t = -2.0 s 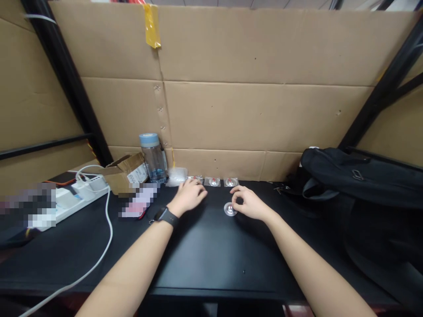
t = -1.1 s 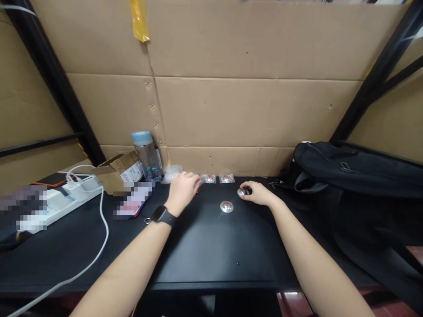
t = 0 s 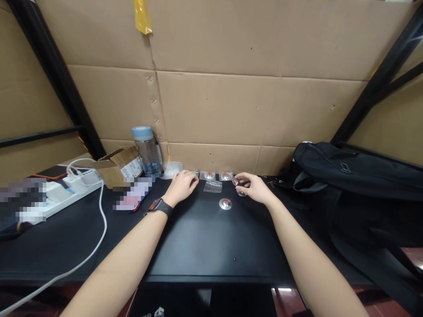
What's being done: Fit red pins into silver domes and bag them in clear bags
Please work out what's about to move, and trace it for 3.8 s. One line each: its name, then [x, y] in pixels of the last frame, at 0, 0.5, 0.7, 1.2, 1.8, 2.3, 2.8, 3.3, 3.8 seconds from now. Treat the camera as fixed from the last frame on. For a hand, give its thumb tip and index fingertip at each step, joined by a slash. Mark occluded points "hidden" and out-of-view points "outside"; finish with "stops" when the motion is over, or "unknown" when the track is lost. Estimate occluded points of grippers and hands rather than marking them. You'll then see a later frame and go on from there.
silver dome: [236, 181] [223, 181] [223, 182] [219, 183] stops
red pin: [200, 187] [205, 186] [208, 187] [215, 187] [217, 184] [214, 186] [213, 187] [213, 188] hidden
left hand: [197, 182]/[198, 183] [208, 181]/[210, 179] [210, 184]/[211, 184] [217, 187]/[213, 184] [219, 187]/[220, 188] [215, 187]/[217, 188] [214, 190]/[216, 191] [214, 190]/[218, 192] [216, 186]/[219, 188]
right hand: [238, 189]/[235, 180] [225, 190]/[224, 177] [225, 190]/[224, 178] [222, 195]/[221, 179] [221, 196]/[220, 179] [217, 195]/[216, 179] [216, 195]/[216, 182] [215, 197]/[216, 183] [219, 189]/[220, 192]

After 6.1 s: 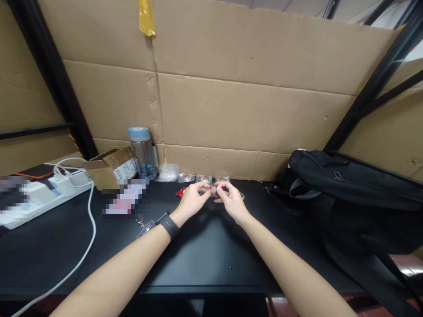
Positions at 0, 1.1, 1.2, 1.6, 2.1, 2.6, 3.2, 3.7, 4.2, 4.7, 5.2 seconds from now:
silver dome with red pin: [211, 189] [205, 198] [203, 201] [204, 208] [211, 194] [212, 193] [215, 193] [218, 195] [231, 194] [234, 202] [233, 204]
silver dome: [216, 189] [215, 226] [213, 224] [208, 221] [217, 197] [215, 194] [218, 193] [220, 195] [233, 194] [235, 201] [235, 202]
small clear bag: [212, 191] [212, 191] [212, 191] [212, 191] [212, 191] hidden hidden hidden [215, 192] [219, 198] [219, 200]
red pin: hidden [216, 226] [214, 223] [209, 220] [215, 205] hidden hidden hidden hidden hidden hidden
left hand: [213, 190]/[214, 191] [205, 194]/[203, 197] [204, 199]/[201, 201] [202, 206]/[203, 208] [211, 196]/[210, 197] [213, 193]/[213, 194] [214, 195]/[214, 198] [218, 202]/[217, 202] [201, 199]/[212, 195] [214, 208]/[217, 205] [214, 209]/[214, 205]
right hand: [217, 188]/[218, 192] [224, 239]/[211, 219] [219, 235]/[212, 224] [215, 223]/[208, 218] [218, 199]/[218, 199] [217, 193]/[215, 186] [214, 199]/[213, 187] [223, 203]/[216, 187] [230, 203]/[226, 190] [231, 211]/[230, 204] [233, 213]/[229, 206]

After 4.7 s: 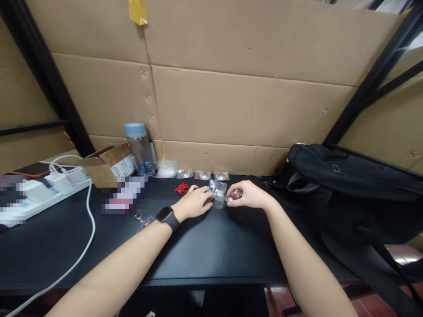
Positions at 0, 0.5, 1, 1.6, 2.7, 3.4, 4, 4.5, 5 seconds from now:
silver dome with red pin: [232, 197] [232, 199] [232, 200] [223, 203] [215, 195] [214, 192] [215, 197] [214, 191] [223, 183]
silver dome: [233, 195] [233, 197] [233, 199] [225, 202] [216, 195] [216, 192] [216, 197] [214, 191] [224, 182]
small clear bag: [217, 193] [218, 195] [215, 193] [213, 195] [216, 199] [214, 190] [215, 196] [214, 192] [222, 182]
left hand: [212, 203]/[216, 200] [213, 204]/[213, 200] [215, 212]/[223, 208] [214, 225]/[224, 212] [202, 202]/[214, 195] [208, 195]/[205, 194] [210, 199]/[212, 197] [209, 192]/[208, 196] [208, 194]/[206, 199]
right hand: [230, 206]/[229, 199] [231, 207]/[228, 201] [230, 211]/[229, 205] [229, 207]/[223, 205] [227, 190]/[224, 187] [222, 192]/[223, 193] [223, 203]/[214, 195] [218, 190]/[216, 194] [229, 185]/[229, 180]

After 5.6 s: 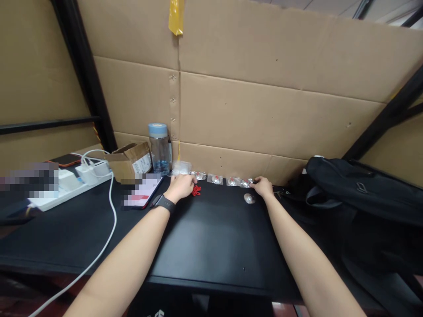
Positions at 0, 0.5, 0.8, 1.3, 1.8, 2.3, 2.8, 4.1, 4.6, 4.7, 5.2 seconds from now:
silver dome: [249, 198] [250, 197] [250, 197] [250, 198] [237, 186] [230, 190] [230, 190] [231, 191] [234, 203] [234, 203] [237, 212]
red pin: hidden hidden hidden [207, 180] [224, 187] [224, 190] [225, 190] [227, 191] [232, 199] [232, 199] [235, 208]
left hand: [192, 184]/[197, 184] [200, 187]/[200, 190] [201, 184]/[201, 187] [208, 181]/[208, 182] [226, 190]/[225, 191] [227, 191]/[227, 193] [227, 191]/[227, 192] [225, 190]/[226, 191] [231, 206]/[232, 201] [231, 206]/[232, 202] [196, 190]/[200, 190]
right hand: [251, 185]/[254, 181] [251, 204]/[246, 190] [251, 204]/[246, 193] [252, 203]/[248, 193] [237, 197]/[238, 185] [230, 200]/[233, 188] [230, 198]/[233, 192] [230, 194]/[230, 196] [235, 197]/[234, 198] [235, 197]/[234, 199] [242, 202]/[239, 200]

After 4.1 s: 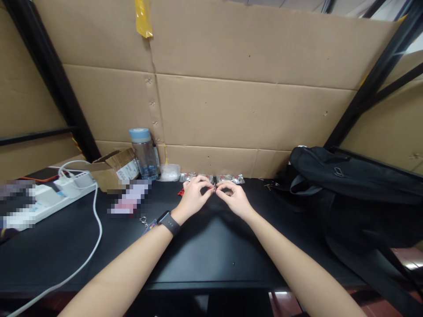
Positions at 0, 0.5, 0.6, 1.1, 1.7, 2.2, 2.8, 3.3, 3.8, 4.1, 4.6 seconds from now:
silver dome: [216, 188] [221, 199] [221, 200] [224, 208] stops
silver dome: hidden hidden hidden [237, 193] [239, 194] [237, 189] [215, 187] [213, 188] [216, 189] [215, 199] [216, 204]
red pin: [215, 188] [221, 196] [221, 196] [225, 205] [225, 205] [225, 205] hidden hidden hidden hidden hidden
red pin: hidden hidden hidden hidden [194, 200] [205, 193] [213, 188] [212, 189] [215, 190] [213, 199] [213, 202]
left hand: [212, 187]/[213, 188] [219, 203]/[221, 198] [219, 203]/[221, 199] [185, 191]/[190, 191] [193, 198]/[193, 201] [206, 195]/[206, 196] [213, 189]/[214, 191] [211, 190]/[213, 191] [214, 191]/[215, 192] [212, 185]/[214, 185] [217, 208]/[219, 203]
right hand: [217, 191]/[217, 193] [223, 193]/[222, 195] [223, 194]/[222, 196] [231, 197]/[228, 196] [239, 198]/[234, 193] [236, 195]/[232, 188] [214, 198]/[217, 183] [212, 199]/[217, 187] [218, 192]/[218, 195] [218, 198]/[218, 202] [218, 200]/[218, 203]

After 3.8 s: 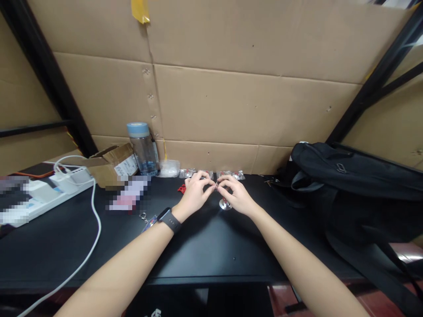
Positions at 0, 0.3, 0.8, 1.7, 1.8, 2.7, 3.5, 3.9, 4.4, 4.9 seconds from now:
silver dome: [225, 204] [225, 204] [225, 204] [225, 204] [225, 204] [226, 204] [228, 197] [236, 172] [223, 177] [218, 184]
silver dome: [217, 185] [215, 195] [216, 200] [212, 204] [212, 204] [215, 205] [216, 191] [208, 179] [210, 178] [214, 185]
small clear bag: hidden hidden hidden [169, 169] [170, 168] [217, 187] stops
red pin: [215, 186] [214, 195] [214, 198] [213, 203] [213, 203] hidden hidden hidden hidden hidden
left hand: [214, 187]/[215, 188] [213, 181]/[214, 181] [217, 204]/[220, 199] [168, 175]/[170, 178] [168, 173]/[169, 175] [218, 206]/[218, 208] [214, 189]/[213, 191] [204, 177]/[205, 180] [208, 177]/[210, 181] [212, 182]/[212, 185]
right hand: [219, 188]/[218, 191] [219, 194]/[219, 198] [219, 196]/[219, 199] [222, 196]/[221, 197] [222, 195]/[221, 197] [231, 203]/[228, 204] [230, 194]/[230, 197] [239, 172]/[238, 175] [227, 179]/[226, 180] [221, 184]/[220, 180]

